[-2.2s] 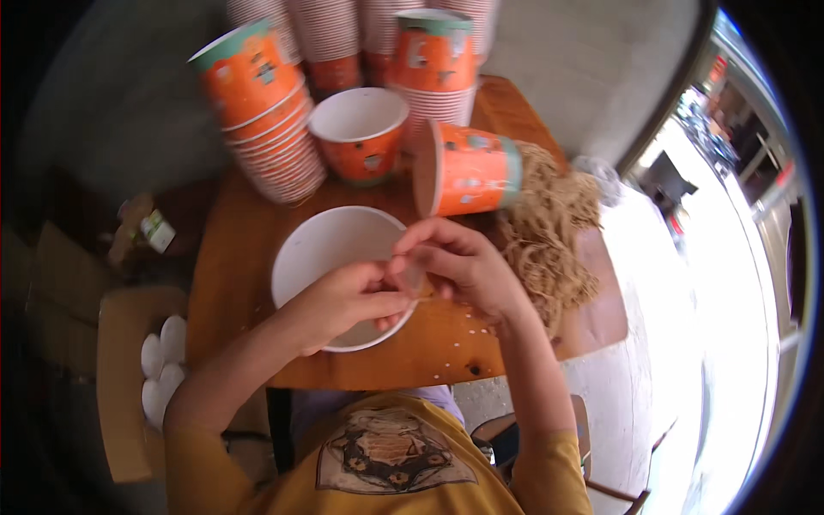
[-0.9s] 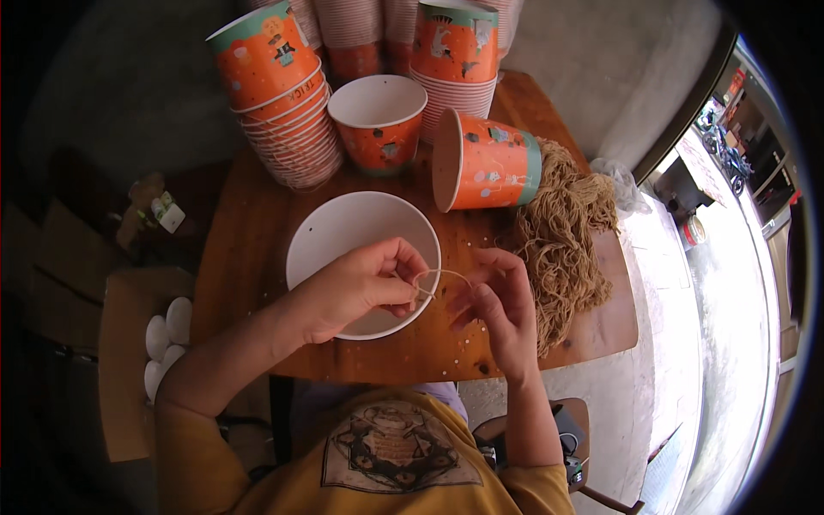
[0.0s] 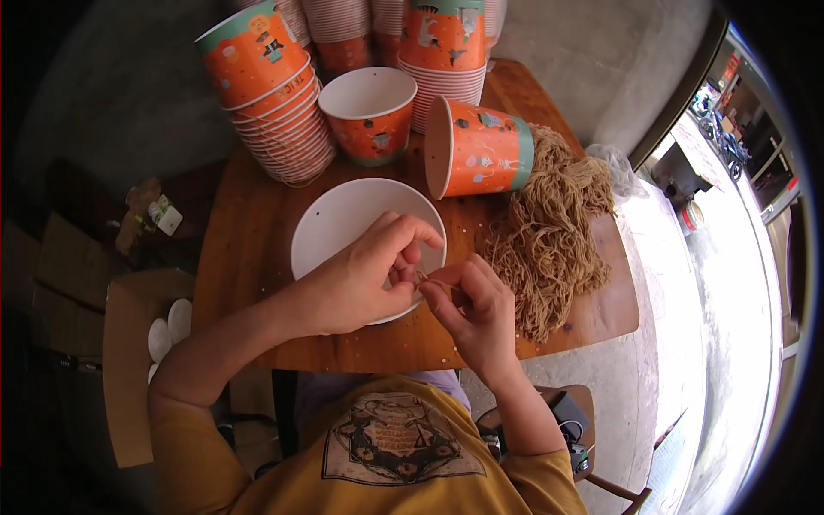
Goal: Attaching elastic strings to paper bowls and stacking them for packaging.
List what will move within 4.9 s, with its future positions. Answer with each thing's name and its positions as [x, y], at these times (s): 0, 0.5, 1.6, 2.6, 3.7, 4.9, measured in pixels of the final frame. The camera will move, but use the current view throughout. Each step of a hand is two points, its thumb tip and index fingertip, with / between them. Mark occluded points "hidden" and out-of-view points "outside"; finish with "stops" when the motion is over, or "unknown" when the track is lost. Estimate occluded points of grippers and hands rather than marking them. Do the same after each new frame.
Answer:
tan elastic string: [426, 281] [431, 295] [438, 291] [436, 288] [433, 303] [434, 295]
left hand: [410, 288]/[434, 250] [410, 286]/[415, 274] [408, 291]/[424, 267] [412, 290]/[414, 282] [411, 302]/[422, 288] [417, 290]/[414, 268]
right hand: [423, 292]/[434, 283] [428, 302]/[436, 292] [428, 300]/[437, 300] [433, 294]/[435, 293] [431, 306]/[439, 302] [426, 301]/[434, 299]

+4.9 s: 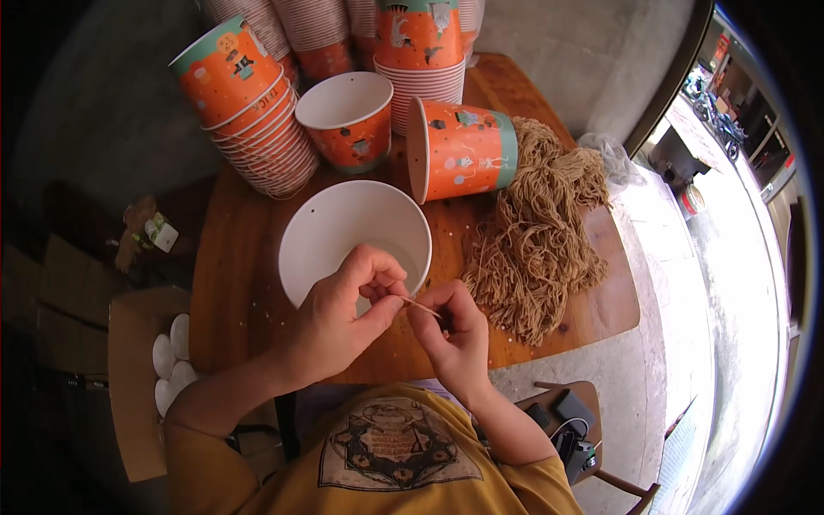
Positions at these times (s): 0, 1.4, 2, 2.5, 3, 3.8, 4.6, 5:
left hand: [399, 301]/[394, 280] [413, 293]/[407, 279] [413, 295]/[406, 280] unknown
right hand: [409, 312]/[418, 309] [433, 298]/[428, 297] [434, 301]/[432, 298] [423, 314]/[431, 296] [424, 311]/[434, 304] [431, 316]/[437, 309] [416, 322]/[428, 305] [425, 319]/[433, 312]

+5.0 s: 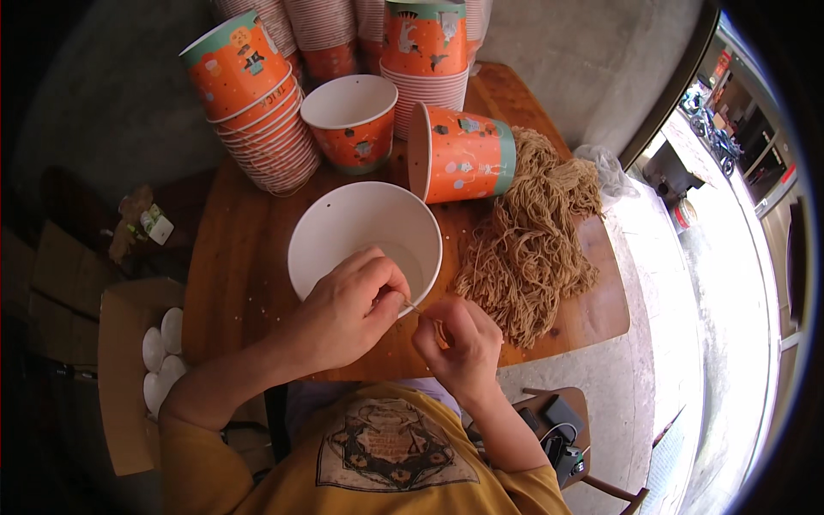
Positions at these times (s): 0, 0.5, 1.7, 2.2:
tan elastic string: [416, 310] [410, 313] [357, 252] [347, 260]
left hand: [393, 293]/[394, 290] [390, 292]/[391, 290] [329, 287]/[324, 284] [326, 316]/[327, 300]
right hand: [421, 317]/[429, 310] [408, 325]/[422, 318] [371, 239]/[382, 240] [370, 234]/[379, 235]

